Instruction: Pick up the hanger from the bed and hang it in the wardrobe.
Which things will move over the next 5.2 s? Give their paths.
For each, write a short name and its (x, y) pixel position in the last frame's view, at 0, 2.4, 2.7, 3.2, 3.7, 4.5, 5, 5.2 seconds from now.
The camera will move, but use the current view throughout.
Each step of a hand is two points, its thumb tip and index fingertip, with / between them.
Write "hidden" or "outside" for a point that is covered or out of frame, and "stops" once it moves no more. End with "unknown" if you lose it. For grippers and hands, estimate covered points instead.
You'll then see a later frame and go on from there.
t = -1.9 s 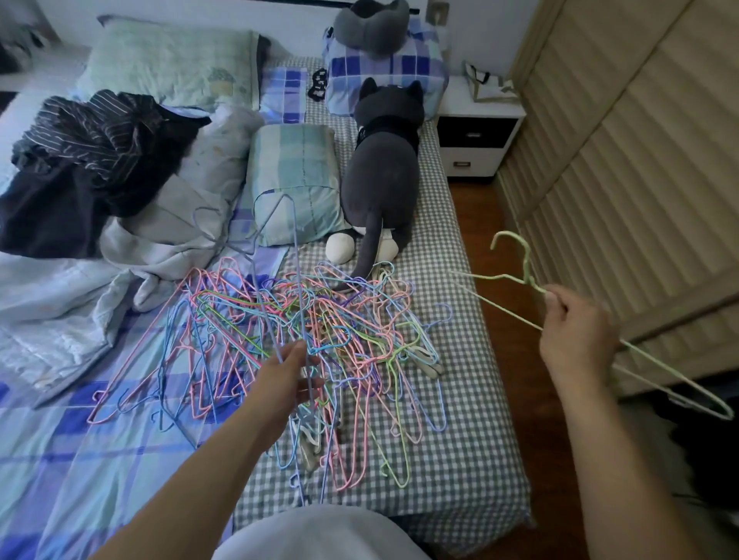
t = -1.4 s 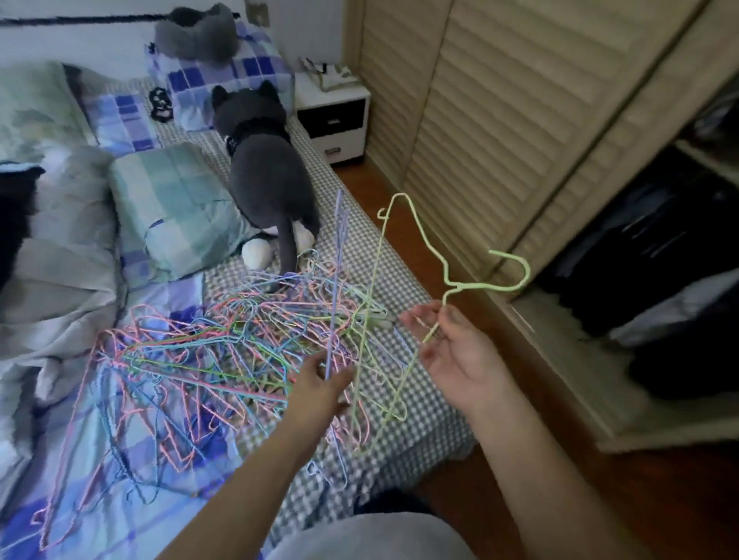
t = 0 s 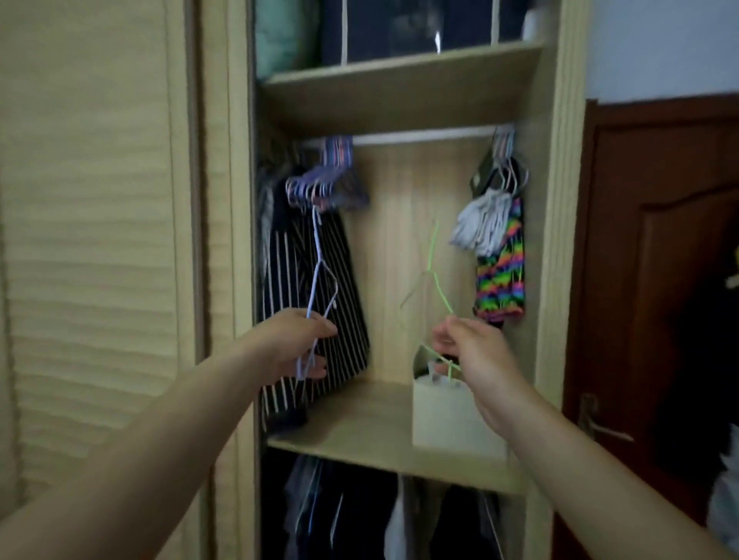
light green hanger: (436, 309) (342, 181) (342, 186) hidden hidden hidden hidden hidden
left hand: (333, 329)/(332, 334) (300, 190)/(302, 197) (281, 208)/(287, 214) (182, 396)/(189, 400) unknown
right hand: (444, 319)/(432, 334) (335, 179)/(341, 191) (328, 193)/(334, 192) (219, 341)/(212, 333) unknown

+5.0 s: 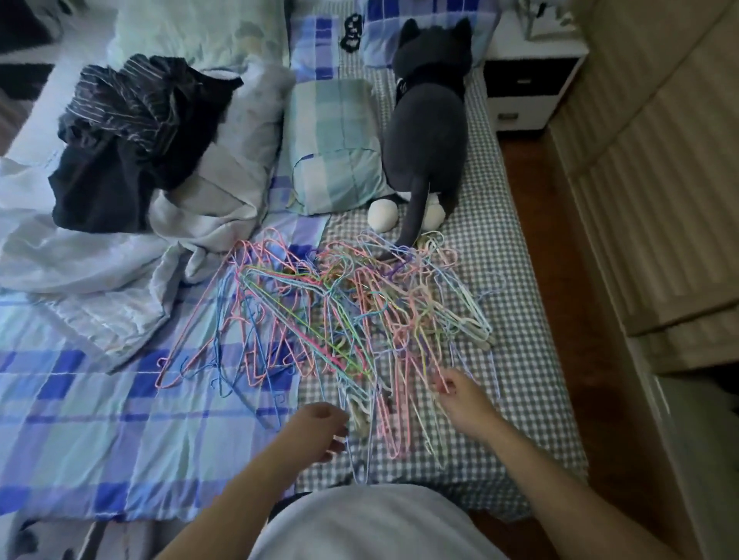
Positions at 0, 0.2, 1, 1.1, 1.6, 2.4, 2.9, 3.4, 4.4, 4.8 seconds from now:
pale pink hanger: (416, 335) (385, 330) (397, 312) (404, 303) (382, 310) (262, 367) (262, 364) (256, 357) (279, 348) (268, 346)
light green hanger: (427, 398) hidden hidden hidden hidden (422, 384) (427, 392) (448, 409) (488, 357) (466, 340)
left hand: (345, 415)/(348, 425) (376, 390)/(380, 370) (343, 361)/(354, 367) (342, 363)/(354, 369) (398, 361)/(385, 336) (307, 436)/(310, 421) (311, 432)/(317, 420) (300, 422)/(307, 415) (324, 408)/(331, 402) (307, 412)/(313, 407)
right hand: (442, 396)/(433, 392) (401, 401)/(387, 381) (437, 389)/(418, 381) (451, 391)/(426, 379) (395, 378)/(381, 365) (423, 396)/(425, 395) (424, 394)/(424, 381) (472, 355)/(466, 347) (483, 312)/(471, 306) (458, 312)/(454, 312)

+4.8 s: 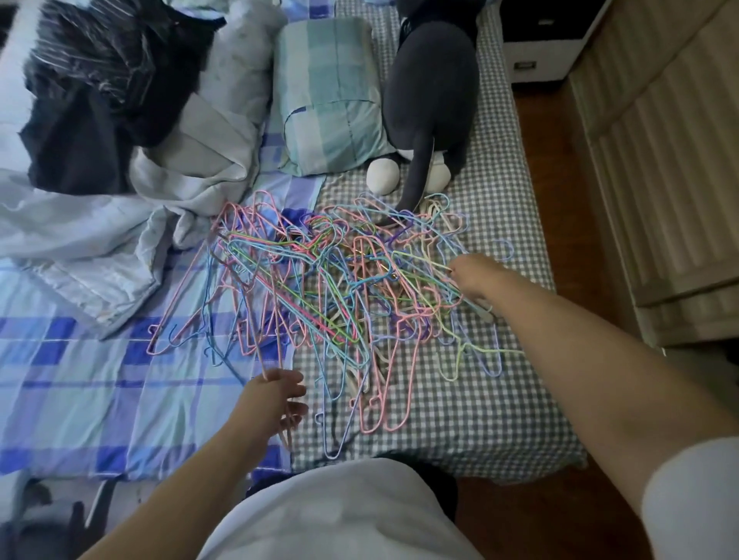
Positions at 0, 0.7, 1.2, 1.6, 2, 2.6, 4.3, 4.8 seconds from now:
pale pink hanger: (254, 318) (288, 284) (565, 320) outside hidden hidden hidden hidden
light green hanger: (468, 312) (529, 339) (695, 413) outside hidden hidden hidden hidden
left hand: (295, 387)/(302, 382) (312, 358)/(307, 331) (563, 455)/(564, 448) outside unknown
right hand: (460, 283)/(457, 282) (538, 283)/(525, 288) outside outside outside unknown

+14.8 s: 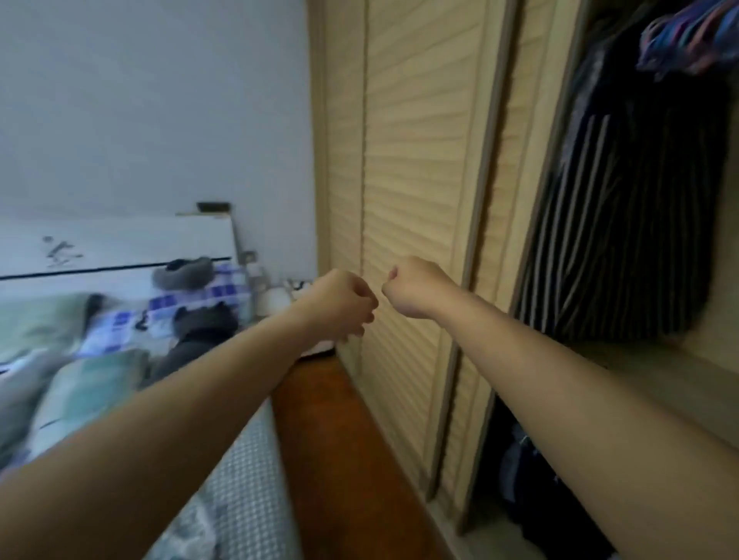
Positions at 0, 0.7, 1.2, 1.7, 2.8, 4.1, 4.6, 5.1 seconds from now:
left hand: (368, 301)/(379, 310) outside outside outside outside outside outside outside
right hand: (389, 287)/(391, 295) outside outside outside outside outside outside outside

